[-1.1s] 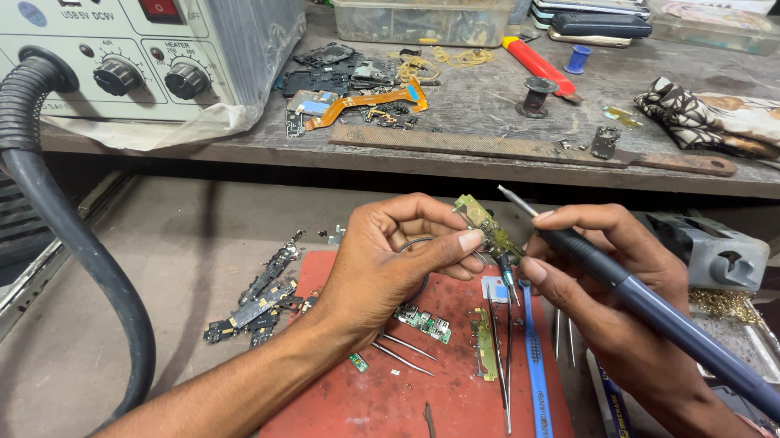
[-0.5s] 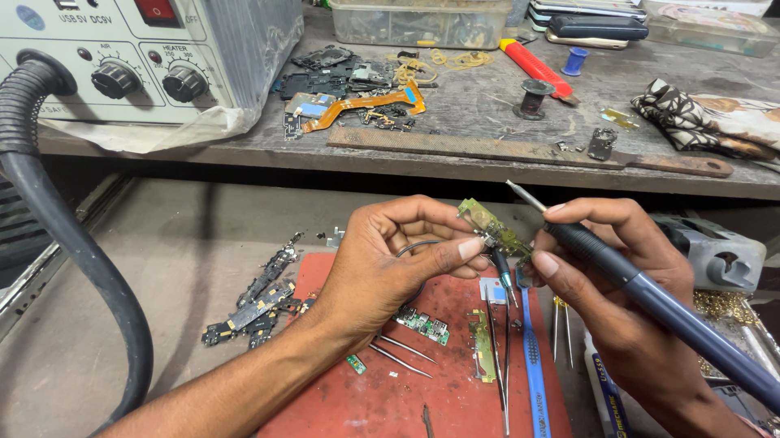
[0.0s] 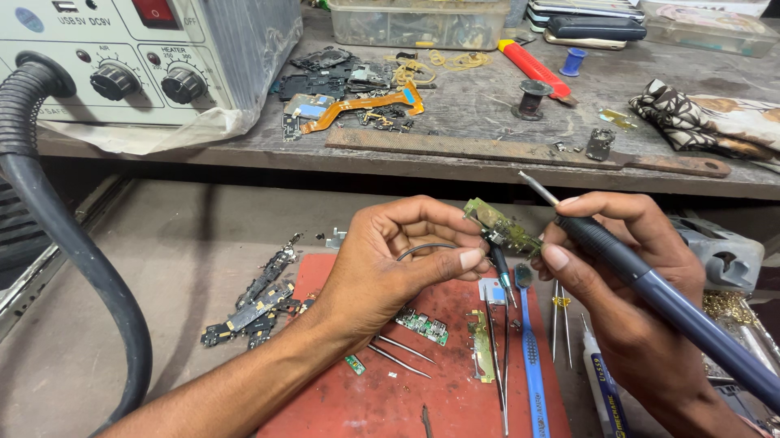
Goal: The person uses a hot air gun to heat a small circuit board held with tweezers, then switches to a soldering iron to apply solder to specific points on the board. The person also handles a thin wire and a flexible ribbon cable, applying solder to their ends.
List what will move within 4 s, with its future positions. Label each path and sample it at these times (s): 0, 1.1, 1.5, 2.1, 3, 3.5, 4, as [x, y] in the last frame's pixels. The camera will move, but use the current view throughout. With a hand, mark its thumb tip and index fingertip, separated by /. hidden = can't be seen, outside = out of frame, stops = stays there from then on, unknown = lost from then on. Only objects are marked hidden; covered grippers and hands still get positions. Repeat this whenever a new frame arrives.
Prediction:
soldering iron with blue-grey handle: [661, 293] [662, 293] [665, 290] [667, 297] [717, 270] [735, 262] [728, 247]
narrow yellow-green circuit board: [503, 230] [506, 241] [505, 243] [504, 229] [611, 155] [642, 147] [643, 146]
thin black cable: [419, 247] [421, 268] [418, 264] [419, 260] [423, 233] [426, 231] [426, 243]
left hand: [469, 257]/[475, 230] [465, 232]/[472, 247] [457, 228]/[457, 252] [458, 229]/[463, 243] [457, 229]/[470, 201] [461, 236]/[467, 221] [460, 240]/[473, 226]
right hand: [552, 255]/[568, 210] [556, 253]/[570, 211] [553, 255]/[580, 201] [545, 258]/[589, 189] [611, 197]/[699, 149] [630, 186]/[726, 141] [633, 181]/[707, 149]

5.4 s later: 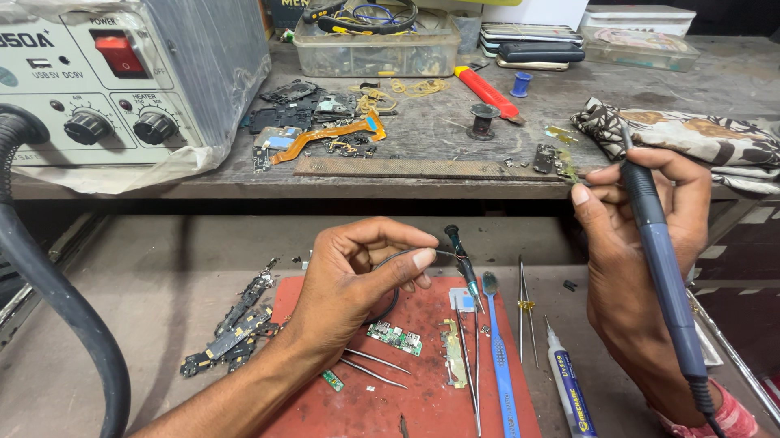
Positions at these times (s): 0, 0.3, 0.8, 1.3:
soldering iron with blue-grey handle: [658, 249] [662, 251] [662, 251] [639, 284]
thin black cable: [390, 259] [390, 263] [387, 284] [366, 300]
left hand: [424, 259]/[430, 247] [423, 258]/[429, 246] [414, 248]/[423, 241] [411, 275]/[419, 273]
right hand: [579, 192]/[638, 155] [589, 192]/[635, 157] [590, 193]/[631, 156] [569, 218]/[560, 208]

